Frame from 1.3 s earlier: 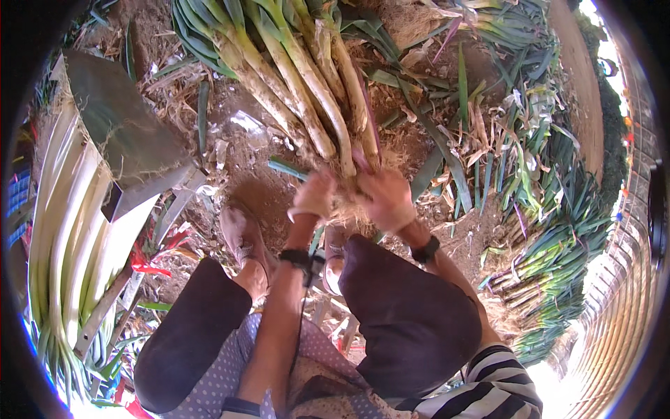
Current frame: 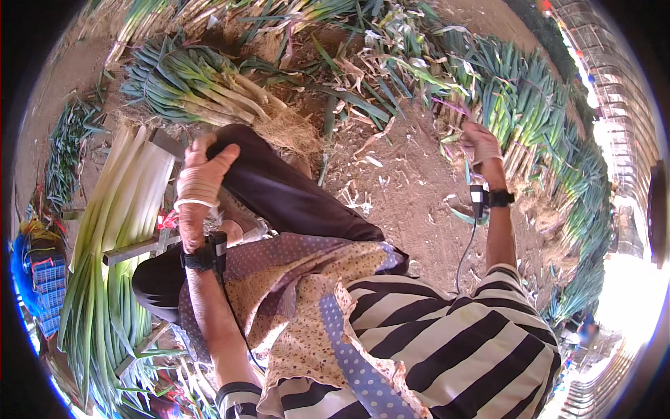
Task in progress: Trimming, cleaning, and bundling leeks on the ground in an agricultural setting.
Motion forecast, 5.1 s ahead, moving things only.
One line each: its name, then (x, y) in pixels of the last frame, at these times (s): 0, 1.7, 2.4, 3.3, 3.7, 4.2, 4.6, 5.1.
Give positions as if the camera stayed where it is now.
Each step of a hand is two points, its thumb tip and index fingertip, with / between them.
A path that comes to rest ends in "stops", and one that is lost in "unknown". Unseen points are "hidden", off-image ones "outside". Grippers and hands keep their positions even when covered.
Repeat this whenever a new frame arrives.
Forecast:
single leek with green leaves: hidden hidden hidden (222, 92) (223, 74) (290, 88) (270, 80) (227, 56)
left hand: (233, 152)/(212, 137) (142, 404)/(134, 400) (134, 96)/(160, 91) (168, 99)/(178, 101) (186, 95)/(195, 99) (240, 69)/(257, 81) (235, 55)/(249, 51) (233, 61)/(219, 52)
right hand: (465, 125)/(462, 125) (322, 100)/(302, 90) (314, 121)/(317, 122) (244, 88)/(250, 95) (244, 102)/(267, 96) (354, 154)/(376, 144) (341, 166)/(364, 151) (285, 131)/(295, 127)

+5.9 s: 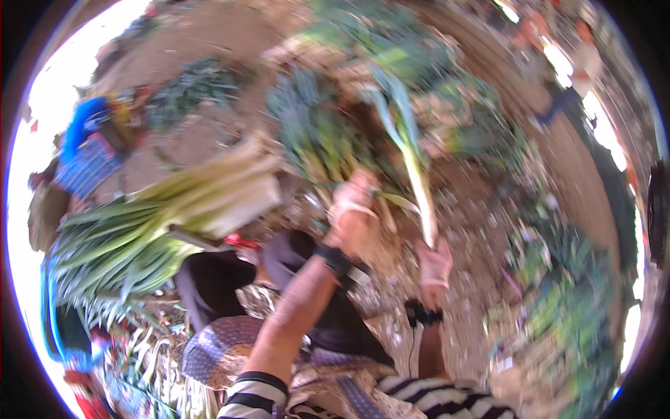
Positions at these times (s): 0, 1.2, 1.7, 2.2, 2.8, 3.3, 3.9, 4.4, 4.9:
single leek with green leaves: (411, 157) (367, 182) (374, 187) (366, 189) (360, 188) (379, 195) (413, 169) (432, 166) (423, 165)
left hand: (362, 177)/(365, 183) (360, 159)/(375, 165) (344, 156)/(378, 161) (332, 153)/(373, 159) (353, 161)/(362, 160) (370, 167)/(393, 165) (403, 178)/(399, 166) (402, 148)/(399, 157) (241, 153)/(225, 142)
right hand: (418, 243)/(428, 244) (399, 224)/(407, 213) (436, 262)/(431, 266) (463, 304)/(474, 301) (381, 283)/(380, 281) (393, 159)/(399, 128) (417, 187)/(420, 168) (427, 181)/(442, 177) (393, 176)/(408, 176)

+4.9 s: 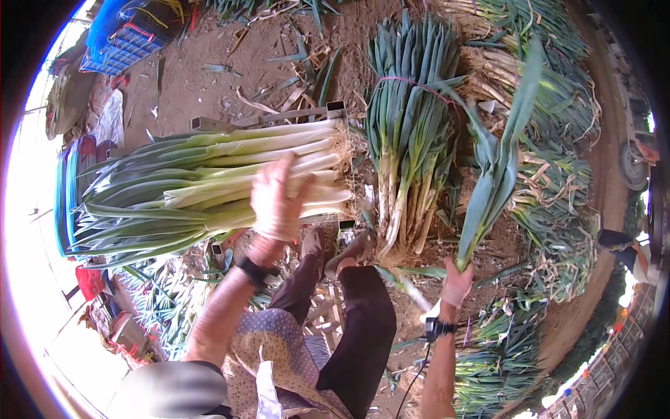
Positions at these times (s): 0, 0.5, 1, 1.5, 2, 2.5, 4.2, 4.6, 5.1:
single leek with green leaves: (479, 218) (452, 170) (452, 170) (452, 170) (452, 170) hidden hidden hidden hidden
bunch of cut green leek tops: (262, 6) (262, 6) (262, 6) (262, 6) (262, 6) (262, 6) outside outside outside
left hand: (307, 183)/(291, 158) (253, 174)/(244, 159) (255, 174)/(246, 163) (255, 178)/(241, 164) (256, 204)/(254, 195) (199, 62)/(201, 52) outside outside outside
right hand: (442, 255)/(454, 256) (412, 308)/(424, 303) (413, 336)/(420, 335) (432, 321)/(437, 317) (477, 227)/(482, 232) (431, 13)/(434, 30) outside outside outside

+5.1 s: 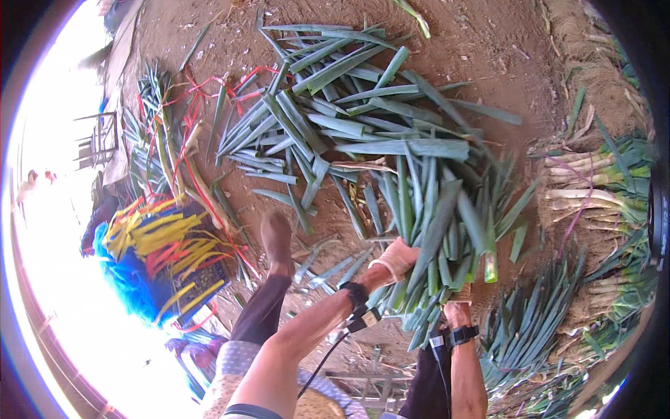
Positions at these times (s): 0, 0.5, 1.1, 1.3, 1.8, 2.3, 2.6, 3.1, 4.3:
bunch of cut green leek tops: (419, 189) (407, 195) (401, 177) (436, 196) (417, 170) (417, 175) (409, 171) (431, 199) (408, 194)
left hand: (430, 247)/(427, 238) (300, 177)/(304, 176) (328, 150)/(315, 145) (417, 200)/(402, 183) (350, 52)/(332, 34) (367, 51)/(353, 31) (383, 105)/(358, 84) (410, 185)/(403, 172) (365, 145)/(361, 130)
right hand: (441, 282)/(453, 262) (445, 271)/(460, 261) (445, 268)/(457, 260) (446, 268)/(457, 262) (441, 259)/(449, 254) (434, 261)/(445, 253) (443, 247)/(449, 239) (438, 269)/(455, 260) (439, 241)/(461, 238)

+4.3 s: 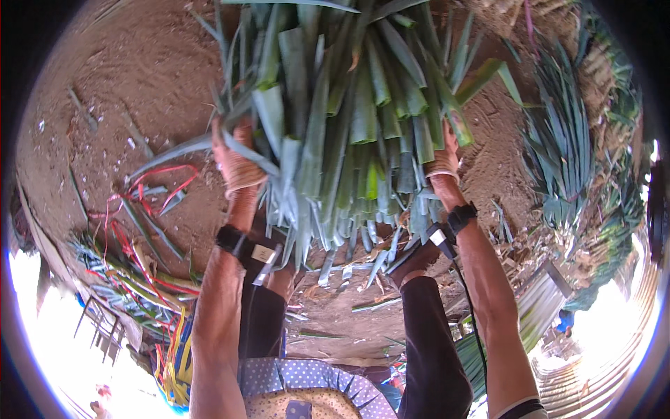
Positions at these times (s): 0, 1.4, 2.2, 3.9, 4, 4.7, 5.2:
bunch of cut green leek tops: (345, 120) (464, 219) (552, 318) (607, 333) (604, 340) (592, 351) (630, 295)
left hand: (256, 119)/(242, 111) (412, 296)/(432, 279) (482, 399)/(483, 373) (623, 348)/(623, 331) unknown
right hand: (420, 136)/(438, 114) (475, 310)/(472, 293) (521, 417)/(537, 390) (602, 354)/(599, 346) (600, 355)/(596, 347) (597, 351)/(593, 345) (632, 292)/(629, 288)

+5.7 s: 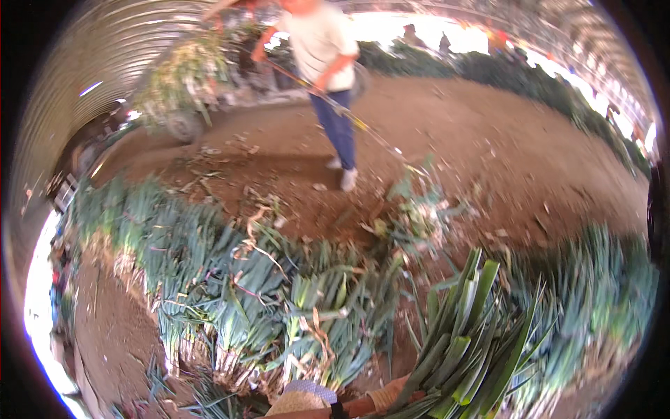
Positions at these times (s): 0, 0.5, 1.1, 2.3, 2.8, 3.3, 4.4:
bunch of cut green leek tops: (469, 346) (469, 291) (458, 239) (418, 233) stops
left hand: (424, 391)/(426, 374) (457, 319)/(451, 305) (447, 234)/(443, 234) (408, 256)/(402, 249) (396, 380)/(395, 382) (421, 410)/(417, 410) outside
right hand: (436, 374)/(431, 372) (485, 320)/(474, 325) (476, 252)/(467, 259) (436, 244)/(443, 241) (507, 360)/(506, 360) (497, 325)/(499, 329) (439, 390)/(450, 385)

